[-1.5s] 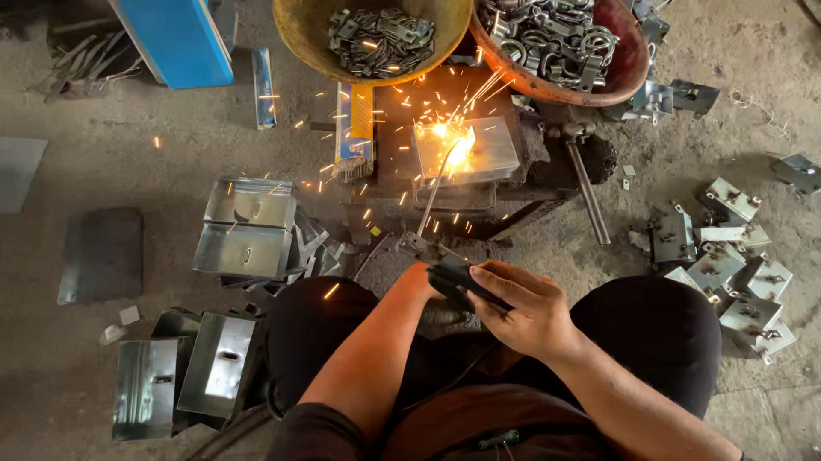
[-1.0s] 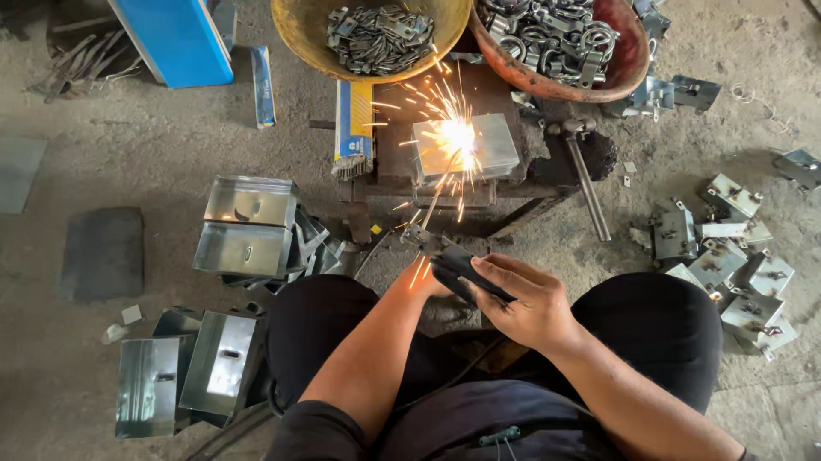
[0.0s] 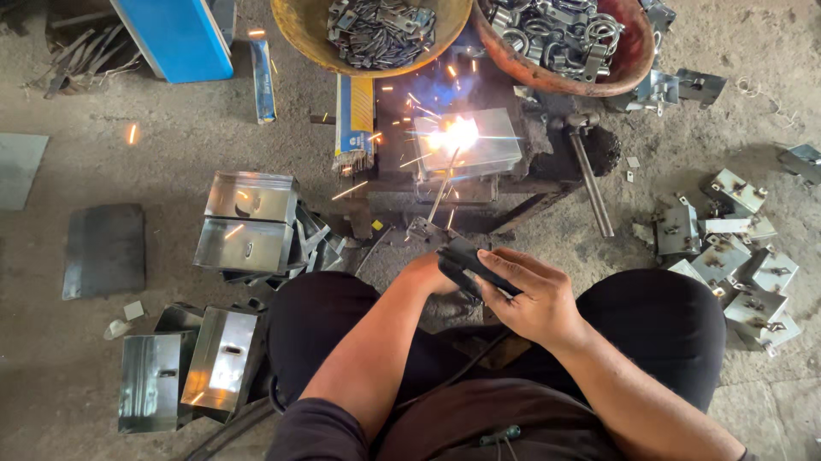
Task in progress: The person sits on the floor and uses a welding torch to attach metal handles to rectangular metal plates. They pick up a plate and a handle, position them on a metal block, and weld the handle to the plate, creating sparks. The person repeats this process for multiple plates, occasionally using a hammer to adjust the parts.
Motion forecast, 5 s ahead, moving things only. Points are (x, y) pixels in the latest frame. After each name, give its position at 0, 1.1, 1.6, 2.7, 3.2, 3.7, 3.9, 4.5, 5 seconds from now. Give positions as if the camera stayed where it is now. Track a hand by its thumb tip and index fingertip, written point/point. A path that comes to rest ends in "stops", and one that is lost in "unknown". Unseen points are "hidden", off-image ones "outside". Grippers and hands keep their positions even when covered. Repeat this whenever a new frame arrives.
black welding electrode holder: (459, 259) (756, 207) (726, 313) (739, 348) outside outside outside hidden hidden
rectangular metal box plate: (468, 143) (468, 143) (468, 143) outside (735, 371) stops
left hand: (478, 280)/(478, 273) (449, 207)/(439, 186) (425, 190)/(398, 94) outside (383, 209)/(370, 191) (383, 244)/(370, 229) (406, 235)/(396, 218) (681, 367)/(691, 344) (731, 458)/(752, 453)
right hand: (479, 283)/(481, 252) (768, 215)/(732, 192) (732, 328)/(712, 304) (719, 358)/(710, 373) (753, 263)/(733, 260) (674, 245)/(667, 246) (731, 309)/(733, 308) outside outside

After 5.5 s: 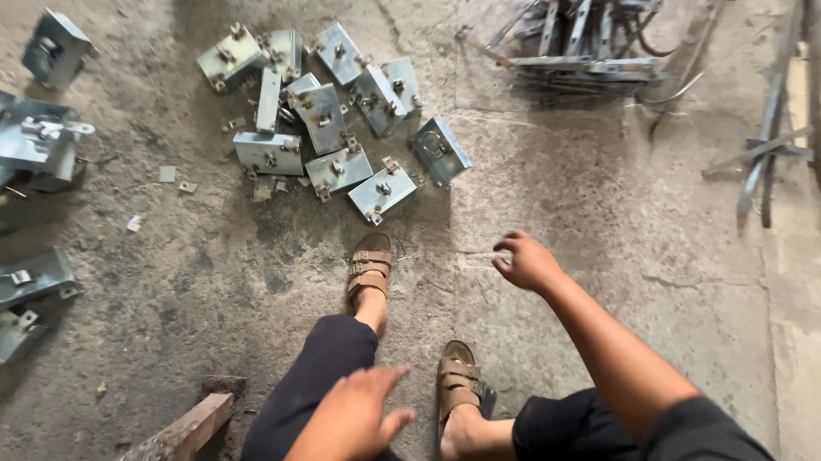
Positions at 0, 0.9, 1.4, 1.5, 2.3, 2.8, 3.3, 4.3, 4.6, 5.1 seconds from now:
black welding electrode holder: hidden hidden hidden hidden hidden (647, 421) outside hidden outside outside
rectangular metal box plate: (440, 151) (438, 157) (442, 264) (437, 318) (281, 359) outside outside outside stops
left hand: (405, 421)/(404, 374) (389, 375)/(391, 353) (382, 358)/(373, 323) (402, 360)/(389, 318) outside/(229, 454) outside outside outside outside outside
right hand: (495, 262)/(497, 251) (454, 181)/(453, 184) (462, 262)/(454, 254) (476, 329)/(470, 324) unknown

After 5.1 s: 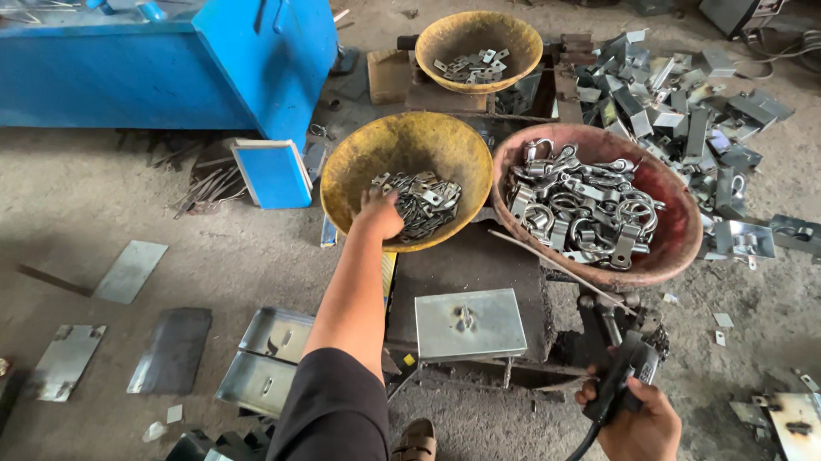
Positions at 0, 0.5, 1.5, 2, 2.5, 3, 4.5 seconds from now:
black welding electrode holder: (625, 374) (618, 363) outside stops
metal-handled hammer: (608, 323) (608, 323) (608, 323) (608, 323) (608, 323) (601, 311) (538, 406)
small metal tab: hidden (397, 205) (498, 386) outside outside (485, 402) (491, 381)
left hand: (395, 213)/(398, 184) (401, 219)/(401, 198) (503, 403)/(502, 375) outside/(532, 459) outside (493, 419)/(484, 384) (489, 388)/(485, 375)
right hand: (638, 381)/(612, 349) (638, 375)/(607, 345) outside outside/(532, 455) outside (599, 391)/(613, 372) (532, 454)/(537, 433)

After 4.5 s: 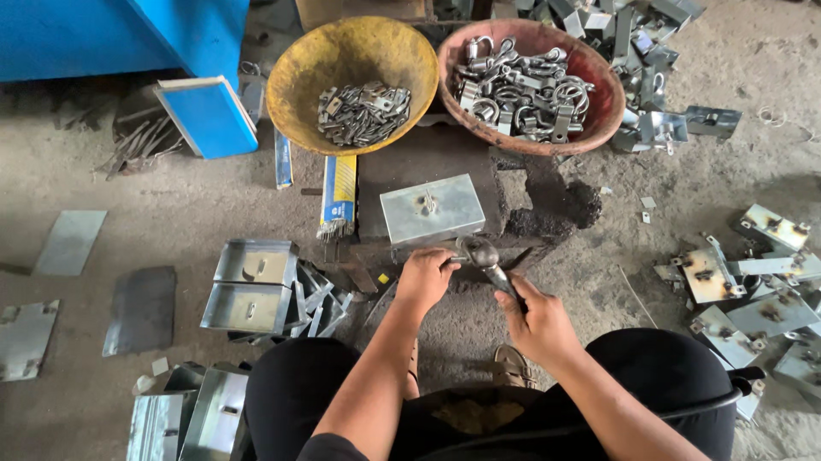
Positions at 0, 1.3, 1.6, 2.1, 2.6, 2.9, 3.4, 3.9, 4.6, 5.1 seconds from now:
black welding electrode holder: (744, 378) (744, 378) (744, 378) (744, 378) (744, 378) (747, 357) (753, 322) (612, 314) (538, 324) (539, 327)
metal-handled hammer: (500, 279) (490, 283) (500, 272) (565, 226) (560, 210) (560, 234) stops
small metal tab: (458, 259) (449, 257) (448, 252) (446, 242) (441, 258) (434, 252) (419, 239) (402, 238) stops
left hand: (457, 264)/(453, 254) (450, 266)/(450, 257) (448, 266)/(444, 261) (451, 249)/(446, 237) (448, 264)/(450, 260) (438, 260)/(437, 259) (419, 249)/(419, 251) (400, 246)/(404, 250) stops
right hand: (497, 296)/(500, 283) (487, 297)/(490, 288) (500, 290)/(500, 282) (559, 245)/(569, 228) (554, 233)/(568, 218) (671, 285)/(705, 277) (756, 310)/(787, 294) (572, 293)/(602, 268) (506, 336)/(548, 290) (505, 337)/(545, 290)

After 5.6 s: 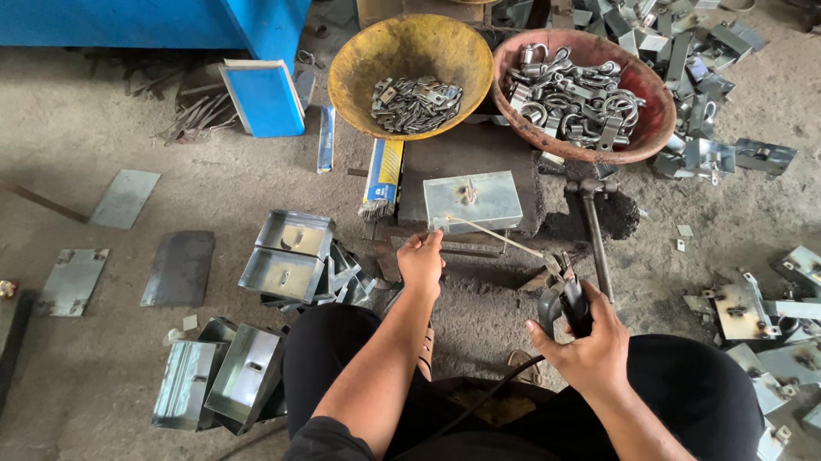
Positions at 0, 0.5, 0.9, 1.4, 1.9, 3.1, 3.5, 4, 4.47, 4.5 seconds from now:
black welding electrode holder: (572, 302) (568, 301) (568, 304) (565, 299) (563, 298) (564, 298) (578, 286) (421, 343) (367, 333) (366, 333)
left hand: (438, 231)/(440, 238) (438, 231)/(440, 238) (438, 232)/(439, 236) (437, 235)/(440, 239) (438, 232)/(440, 240) (436, 234)/(438, 236) (438, 230)/(439, 238) (312, 214)/(333, 209) (283, 215)/(301, 208) (279, 215)/(298, 208)
right hand: (532, 325)/(577, 285) (529, 326)/(576, 284) (529, 326)/(574, 281) (526, 329)/(559, 287) (531, 326)/(570, 281) (531, 325)/(570, 281) (542, 314)/(586, 272) (460, 377)/(462, 322) (439, 373)/(434, 316) (438, 373)/(433, 316)

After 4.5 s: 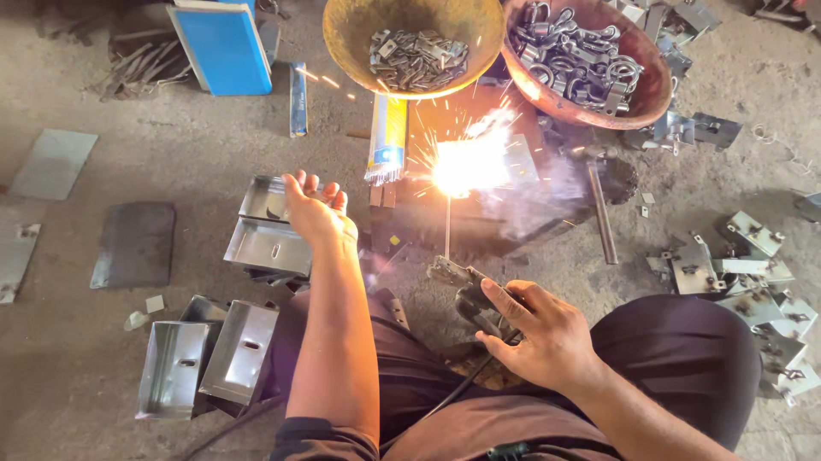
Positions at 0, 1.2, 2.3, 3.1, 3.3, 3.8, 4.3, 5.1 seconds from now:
black welding electrode holder: (485, 296) (481, 310) (555, 279) (722, 232) (731, 231) (735, 233) (662, 218) (613, 217)
small metal tab: (456, 192) (456, 192) (456, 192) (438, 191) (435, 188) (510, 126) (500, 121) hidden
left hand: (283, 179)/(300, 171) (200, 207)/(216, 199) (283, 167)/(293, 156) (533, 202)/(535, 149) (525, 196)/(531, 149) (479, 115)/(438, 141) (459, 195)/(444, 115) (460, 223)/(462, 210)
right hand: (482, 338)/(484, 281) (478, 342)/(476, 293) (520, 292)/(566, 247) (729, 237)/(725, 219) (737, 238)/(729, 211) (745, 240)/(731, 220) (624, 232)/(663, 209) (581, 238)/(620, 200)

